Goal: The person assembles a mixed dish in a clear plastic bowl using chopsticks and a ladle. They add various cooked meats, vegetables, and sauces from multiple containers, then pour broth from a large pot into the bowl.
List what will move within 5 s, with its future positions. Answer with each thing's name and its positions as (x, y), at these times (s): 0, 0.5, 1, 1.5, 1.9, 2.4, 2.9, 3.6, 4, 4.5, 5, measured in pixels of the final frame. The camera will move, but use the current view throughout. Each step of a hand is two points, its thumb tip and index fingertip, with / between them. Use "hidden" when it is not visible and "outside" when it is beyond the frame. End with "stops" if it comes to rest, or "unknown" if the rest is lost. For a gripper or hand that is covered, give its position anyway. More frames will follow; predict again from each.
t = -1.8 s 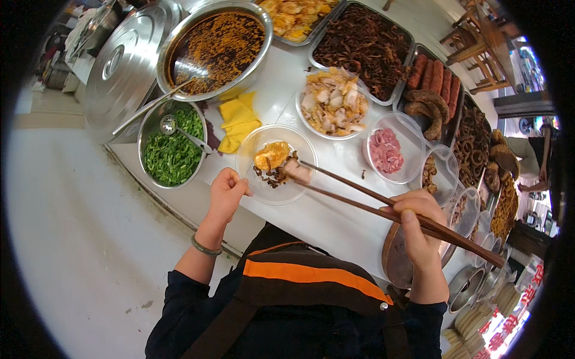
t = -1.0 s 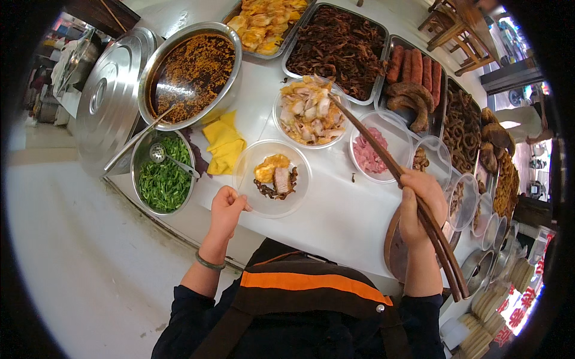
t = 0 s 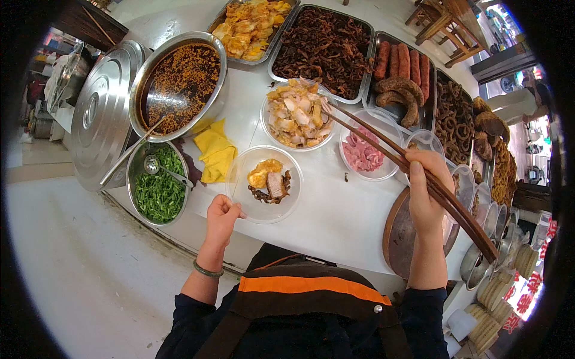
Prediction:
clear plastic bowl: (266, 184) (266, 185) (265, 186) (260, 188) (250, 197) (247, 232) (258, 241) (264, 240) stops
pair of long wooden chopsticks: (420, 172) (417, 176) (390, 217) (391, 199) (445, 176) (437, 170) (448, 170) (455, 162) (438, 138) (446, 160) (431, 155)
oblong chunk of pale meat: (275, 185) (275, 185) (275, 185) (275, 185) (260, 192) (254, 224) (264, 232) (270, 232) stops
pale pink meat slice: hidden hidden (277, 165) (269, 203) (263, 209) (267, 241) (277, 250) (283, 250) stops
left hand: (238, 204)/(232, 208) (241, 205)/(233, 209) (240, 206)/(233, 210) (236, 207)/(228, 211) (231, 219)/(224, 225) (233, 257)/(229, 264) (241, 266)/(238, 272) (248, 264)/(245, 269) stops
right hand: (413, 164)/(410, 159) (408, 166)/(406, 162) (416, 226)/(411, 217) (431, 203)/(422, 198) (462, 174)/(457, 164) (413, 145)/(412, 139) (409, 139)/(405, 135) (427, 136)/(420, 128) (421, 117)/(414, 115) (427, 142)/(422, 137) (399, 133)/(395, 129)

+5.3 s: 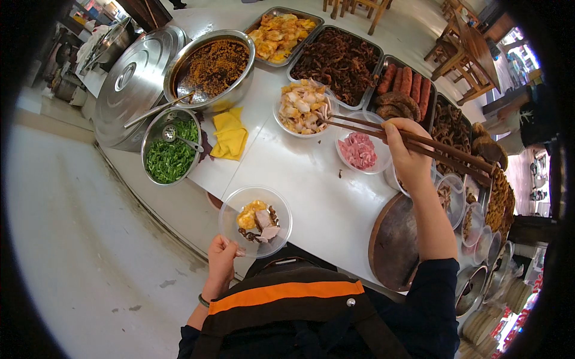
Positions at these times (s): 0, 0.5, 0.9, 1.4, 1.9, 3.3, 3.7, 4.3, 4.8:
clear plastic bowl: (256, 222) (256, 220) (265, 206) (250, 205) (167, 237) (128, 188) (131, 178) (130, 182) (131, 171)
pair of long wooden chopsticks: (410, 141) (415, 140) (433, 153) (359, 185) (289, 221) (257, 157) (218, 156) stops
long-handled metal ladle: (162, 108) (162, 108) (162, 108) (162, 108) (162, 108) (162, 108) (162, 108) (219, 95) (170, 79)
oblong chunk of pale meat: (263, 219) (264, 217) (273, 203) (257, 203) (169, 234) (131, 184) (136, 175) (133, 180) (135, 170)
pale pink meat slice: (270, 233) (271, 231) (278, 218) (266, 217) (180, 245) (137, 197) (138, 189) (134, 194) (136, 184)
left hand: (235, 242)/(231, 245) (235, 240)/(232, 243) (244, 227)/(237, 231) (231, 229)/(225, 236) (160, 262)/(158, 265) (117, 211)/(113, 212) (118, 194)/(114, 196) (116, 196)/(113, 198) (118, 188)/(114, 190)
right hand: (389, 127)/(386, 125) (401, 128)/(396, 126) (449, 152)/(440, 148) (396, 172)/(386, 171) (313, 206)/(312, 196) (271, 170)/(264, 163) (167, 134)/(166, 110) (216, 91)/(224, 92) (166, 97)/(170, 91)

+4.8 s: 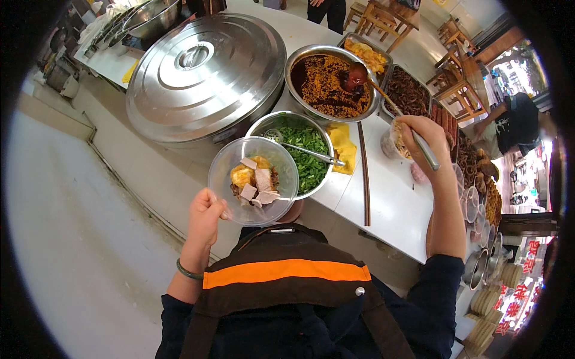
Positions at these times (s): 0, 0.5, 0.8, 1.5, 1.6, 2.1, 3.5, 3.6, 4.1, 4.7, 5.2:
clear plastic bowl: (253, 180) (257, 173) (266, 156) (290, 109) (290, 110) (290, 104) (245, 213) (245, 214) (253, 218) stops
long-handled metal ladle: (391, 106) (394, 107) (393, 108) (404, 139) (384, 157) (407, 114) (354, 123) stops
slotted metal spoon: (305, 151) (305, 151) (305, 151) (305, 151) (305, 151) (305, 151) (301, 149) (304, 148) (306, 148) (308, 167) (314, 166)
oblong chunk of pale meat: (263, 180) (267, 173) (276, 158) (295, 118) (295, 120) (299, 110) (252, 208) (251, 210) (258, 215) (265, 217) (262, 218)
pale pink meat slice: (267, 197) (271, 191) (280, 175) (301, 132) (301, 132) (306, 126) (260, 223) (259, 225) (265, 229) (272, 230) (269, 231)
left hand: (223, 201)/(217, 205) (226, 194)/(220, 198) (234, 176)/(229, 179) (262, 120)/(257, 124) (263, 119)/(257, 123) (260, 120)/(254, 126) (222, 235)/(219, 240) (223, 237)/(219, 242) (233, 240)/(228, 244) (242, 238)/(237, 242) (237, 241)/(232, 246)
right hand: (403, 126)/(401, 120) (406, 122)/(401, 120) (413, 118)/(405, 116) (449, 194)/(442, 192) (427, 210)/(422, 210) (466, 162)/(456, 153) (329, 159)/(336, 150) (330, 158)/(335, 151) (342, 160)/(335, 150) (335, 178)/(332, 173) (340, 166)/(337, 169)

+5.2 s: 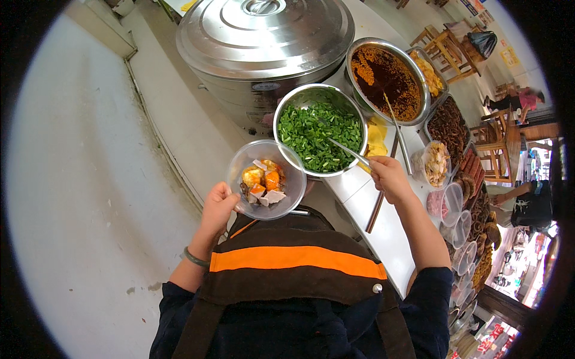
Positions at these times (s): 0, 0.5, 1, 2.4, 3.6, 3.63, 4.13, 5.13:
clear plastic bowl: (266, 180) (266, 161) (238, 150) (114, 70) outside outside outside outside
slotted metal spoon: (346, 149) (342, 149) (334, 144) hidden hidden hidden hidden hidden
oblong chunk of pale meat: (272, 180) (273, 164) hidden hidden hidden hidden hidden hidden
pale pink meat slice: (274, 197) (278, 182) (252, 170) (120, 73) outside outside outside outside
left hand: (237, 194)/(230, 197) (239, 177)/(230, 182) (211, 168)/(205, 174) (104, 83)/(101, 85) outside outside outside outside
right hand: (369, 161)/(364, 163) (372, 199)/(369, 187) (356, 170)/(357, 164) (137, 34)/(139, 33) outside outside outside outside

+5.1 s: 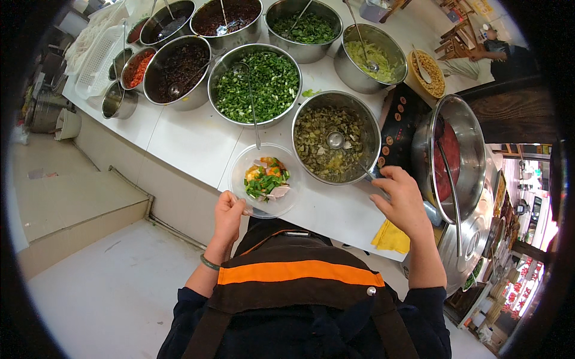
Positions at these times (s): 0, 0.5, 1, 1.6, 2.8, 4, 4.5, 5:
clear plastic bowl: (266, 180) (264, 179) (265, 175) (263, 181) (263, 180) (260, 178) (254, 185) (242, 182)
small round-bowled metal spoon: (358, 162) (334, 167) stops
pale pink meat slice: (279, 191) (277, 189) (276, 188) (278, 189) (276, 187) (272, 189) (270, 189) (258, 188)
left hand: (243, 199)/(237, 204) (243, 198)/(237, 203) (244, 193)/(237, 197) (241, 203)/(237, 205) (244, 202)/(237, 206) (242, 201)/(235, 205) (239, 210)/(234, 214) (227, 207)/(223, 212)
right hand: (380, 193)/(378, 179) (302, 136)/(309, 123) (299, 165)/(296, 153) (355, 67)/(352, 57) (313, 41)/(310, 36) (283, 145)/(266, 134) (316, 46)/(318, 45) (286, 64)/(278, 62)

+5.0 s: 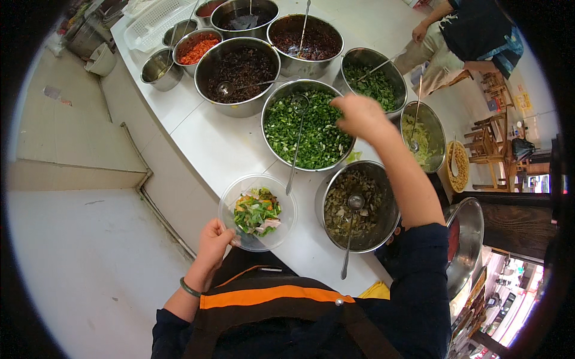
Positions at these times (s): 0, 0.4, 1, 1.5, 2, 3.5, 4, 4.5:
clear plastic bowl: (257, 212) (255, 201) (228, 168) (188, 143) (180, 125) (178, 127) (159, 121) (235, 39)
sauce-stained long metal spoon: (305, 25) (305, 25) (305, 25) (305, 25) (319, 45) (297, 46) (318, 56) (319, 2)
pale pink meat slice: (270, 223) (257, 217) hidden hidden (182, 133) (188, 137) (169, 132) (235, 56)
left hand: (233, 229)/(227, 233) (229, 211)/(220, 212) (204, 183)/(197, 184) (166, 152)/(162, 151) (155, 131)/(149, 130) (156, 134)/(149, 135) (134, 125)/(128, 127) (205, 48)/(196, 49)
right hand: (344, 115)/(337, 109) (333, 122)/(327, 119) (216, 174)/(211, 162) (170, 147)/(160, 136) (317, 32)/(325, 38) (295, 51)/(299, 54) (333, 50)/(327, 59) (351, 25)/(348, 28)

